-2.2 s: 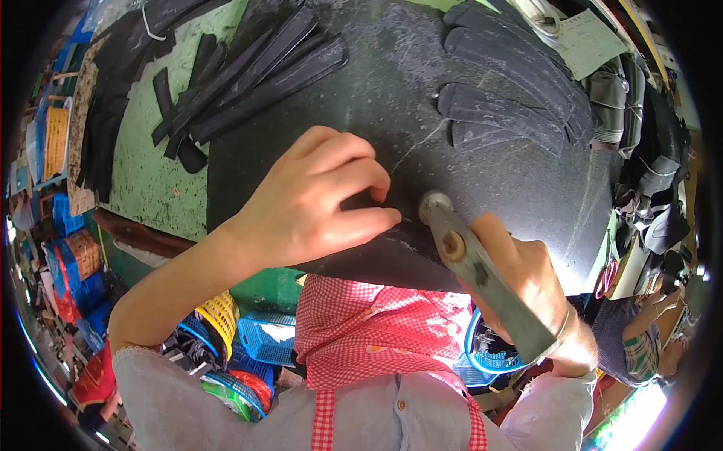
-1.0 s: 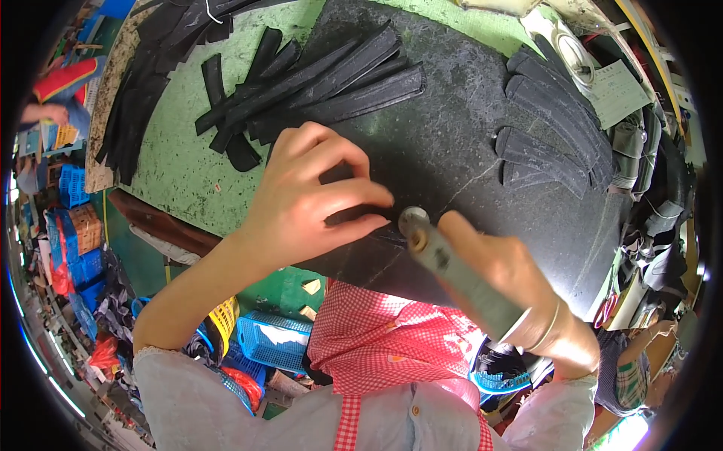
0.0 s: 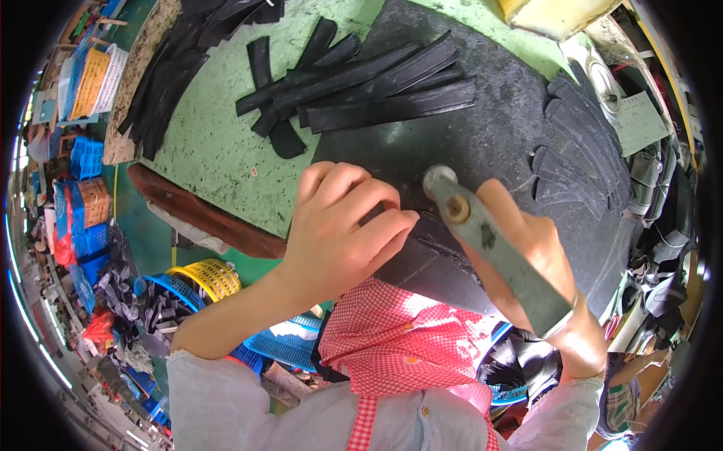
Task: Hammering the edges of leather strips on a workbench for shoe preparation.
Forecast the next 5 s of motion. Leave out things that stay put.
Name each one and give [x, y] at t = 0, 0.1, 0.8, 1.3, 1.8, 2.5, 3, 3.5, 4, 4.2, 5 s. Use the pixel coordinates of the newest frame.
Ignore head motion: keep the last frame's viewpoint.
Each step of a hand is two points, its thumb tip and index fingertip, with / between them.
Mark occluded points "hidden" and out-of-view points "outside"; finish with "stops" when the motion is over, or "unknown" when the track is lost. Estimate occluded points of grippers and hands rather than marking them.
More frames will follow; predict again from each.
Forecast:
metal hammer: [495, 248] [465, 269] [483, 245] [459, 253] [565, 255] [531, 330] [535, 317] [522, 314] [510, 305] [512, 298] [489, 271]
black leather strip: [418, 227] [412, 231] [425, 240] [458, 289] [476, 270] [478, 250] [466, 237] [457, 232] [438, 223] [433, 217] [415, 216]
left hand: [391, 231]/[398, 225] [388, 229]/[404, 215] [388, 236]/[391, 231] [443, 320]/[455, 273] [460, 281]/[476, 288] [477, 265]/[499, 266] [468, 258]/[492, 250] [452, 259]/[476, 254] [435, 244]/[455, 239] [425, 235]/[445, 228] [386, 209]/[405, 201]
right hand: [462, 240]/[469, 216] [455, 248]/[460, 230] [451, 246]/[456, 220] [450, 249]/[448, 223] [531, 263]/[534, 250] [511, 331]/[523, 309] [520, 307]/[533, 289] [512, 302]/[523, 288] [497, 295]/[508, 279] [497, 284]/[503, 266] [463, 270]/[469, 235]

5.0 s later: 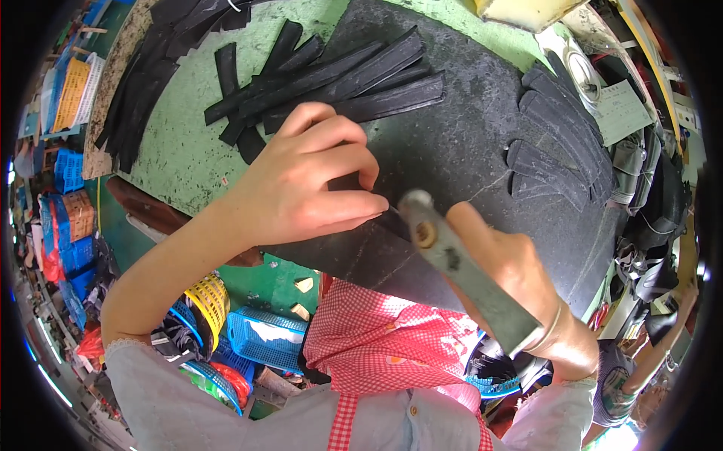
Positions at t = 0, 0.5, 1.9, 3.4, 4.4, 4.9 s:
metal hammer: [465, 271] [434, 249] [506, 341] [490, 333] [471, 309] [475, 293]
black leather strip: [386, 218] [386, 252] [390, 127] stops
black leather strip: [551, 168] [551, 168] [461, 255] [431, 249] [393, 238] [380, 242]
left hand: [357, 211]/[375, 202] [363, 281]/[384, 266] [446, 283]/[481, 259] [419, 272]/[448, 266] [392, 254]/[411, 250] [374, 245]/[388, 238]
right hand: [438, 270]/[442, 235] [414, 248]/[415, 226] [495, 338]/[503, 320] [486, 319]/[492, 307] [459, 297]/[468, 280] [449, 282]/[460, 260]

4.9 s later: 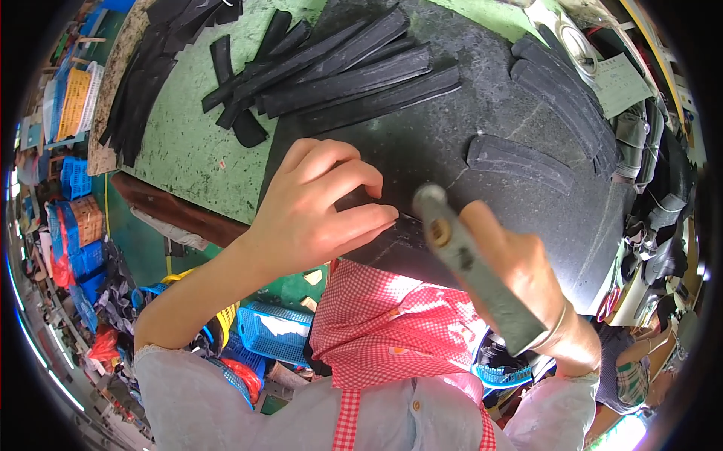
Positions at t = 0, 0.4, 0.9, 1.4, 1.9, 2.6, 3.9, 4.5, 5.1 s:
metal hammer: [477, 268] [443, 266] [457, 248] [443, 243] [430, 262] [432, 258] [529, 289] [518, 285] [505, 273]
black leather strip: [376, 218] [362, 216] [369, 223] [371, 236] [372, 248] [425, 281] [449, 232] [422, 217] [400, 195]
left hand: [371, 224]/[384, 214] [353, 213]/[360, 200] [357, 225]/[359, 220] [352, 233]/[354, 217] [350, 232]/[354, 218] [409, 313]/[417, 268] [447, 247]/[469, 245] [422, 237]/[444, 228] [398, 220]/[418, 210]
right hand: [449, 257]/[459, 233] [428, 264]/[428, 227] [424, 253]/[423, 217] [417, 255]/[414, 222] [413, 256]/[414, 228] [403, 256]/[403, 224] [513, 286]/[526, 276] [497, 284]/[509, 261] [477, 273]/[485, 245]

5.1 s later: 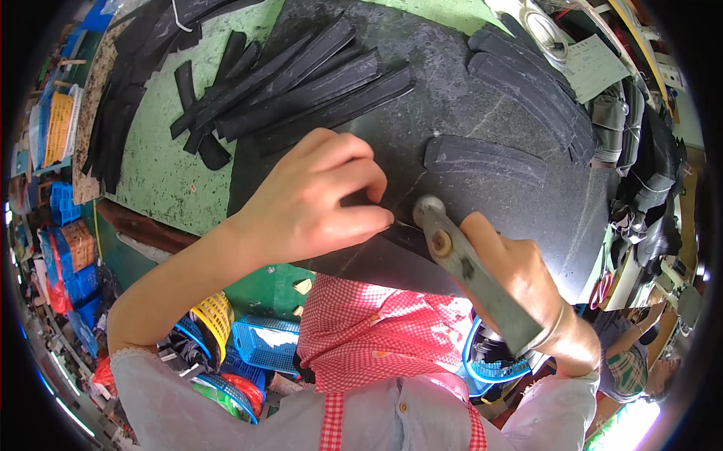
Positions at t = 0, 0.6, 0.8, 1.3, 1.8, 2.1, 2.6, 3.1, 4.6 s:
metal hammer: [477, 274] [430, 263] [433, 253] [401, 229] [376, 182] [569, 231] [491, 323] [498, 325] [463, 302]
black leather strip: [361, 203] [337, 199] [332, 195] [330, 204] [362, 224] [347, 174] [322, 92] stops
black leather strip: [486, 158] [486, 158] [486, 158] [486, 158] [486, 158] [486, 158] [422, 235] [422, 246] [373, 232]
left hand: [366, 227]/[383, 216] [331, 210]/[344, 196] [321, 206]/[333, 194] [304, 200]/[310, 189] [369, 245]/[371, 228] [433, 159]/[467, 125] [417, 263]/[452, 244] [428, 265]/[448, 261] [373, 248]/[392, 240]
right hand: [448, 276]/[454, 247] [418, 259]/[421, 224] [405, 246]/[405, 220] [374, 239]/[369, 195] [365, 194]/[359, 172] [532, 240]/[534, 211] [482, 315]/[490, 302] [483, 316]/[497, 305] [448, 288]/[455, 269]

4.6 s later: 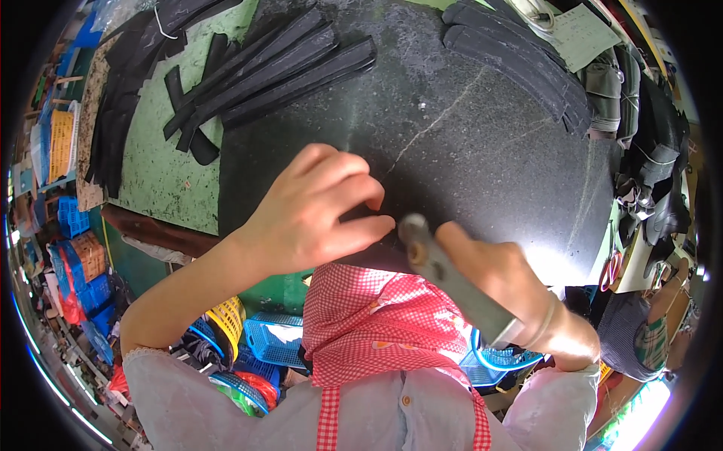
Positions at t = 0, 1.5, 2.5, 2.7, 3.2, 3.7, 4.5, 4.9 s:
metal hammer: [456, 282] [395, 228] [377, 219] [373, 241] [374, 231] [354, 232] [475, 293] [507, 261]
black leather strip: [361, 214] [327, 219] [332, 223] [336, 234] [355, 243] [387, 264] [375, 207] [373, 220]
left hand: [362, 231]/[379, 220] [305, 215]/[305, 203] [307, 231]/[305, 218] [306, 232]/[305, 220] [303, 236]/[304, 228] [378, 292]/[372, 249] [399, 236]/[420, 219] [395, 236]/[418, 222]
right hand: [440, 267]/[445, 247] [371, 235]/[369, 199] [349, 229]/[352, 195] [353, 239]/[351, 211] [346, 241]/[340, 209] [348, 235]/[341, 208] [461, 281]/[472, 272] [466, 263]/[484, 236]

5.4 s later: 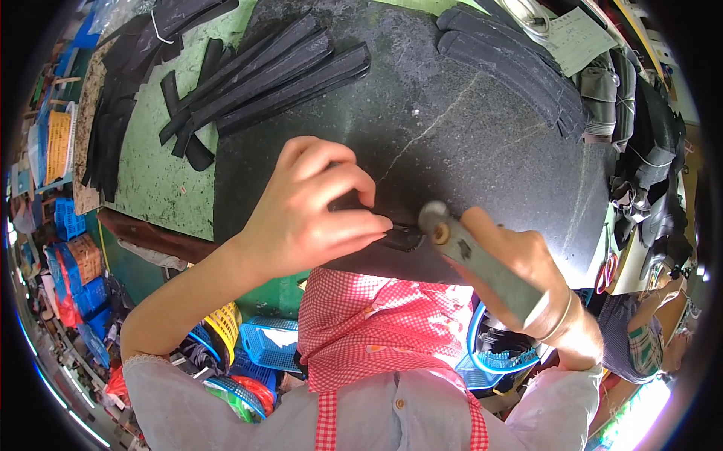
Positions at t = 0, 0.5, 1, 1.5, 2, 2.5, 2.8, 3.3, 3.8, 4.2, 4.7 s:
metal hammer: [481, 264] [450, 265] [414, 264] [370, 262] [342, 248] [321, 217] [481, 159] [578, 260] [532, 287] [503, 313] [481, 319]
black leather strip: [348, 209] [324, 199] [316, 210] [304, 208] [283, 210] [337, 260] [264, 108] hidden hidden hidden hidden
black leather strip: hidden hidden hidden hidden hidden hidden hidden [461, 152] [411, 218] [393, 254] [397, 236]
black leather strip: hidden hidden hidden hidden hidden hidden hidden [506, 135] [432, 161] stops
black leather strip: hidden hidden hidden hidden hidden hidden hidden [522, 134] [490, 156] stops
black leather strip: hidden hidden hidden hidden hidden hidden hidden [504, 87] [478, 87] stops
left hand: [367, 236]/[384, 223] [337, 229]/[352, 216] [313, 223]/[322, 208] [285, 215]/[294, 202] [271, 211]/[270, 200] [331, 288]/[345, 272] [259, 143]/[289, 124] [480, 191]/[506, 111] [396, 228]/[428, 204] [376, 256]/[406, 230] [408, 257]/[430, 254]
right hand: [458, 262]/[465, 245] [426, 267]/[428, 243] [390, 261]/[394, 233] [361, 257]/[354, 217] [331, 241]/[324, 213] [298, 229]/[290, 207] [432, 179]/[428, 154] [549, 264]/[553, 251] [503, 292]/[514, 273] [481, 311]/[491, 291] [467, 307]/[476, 296]

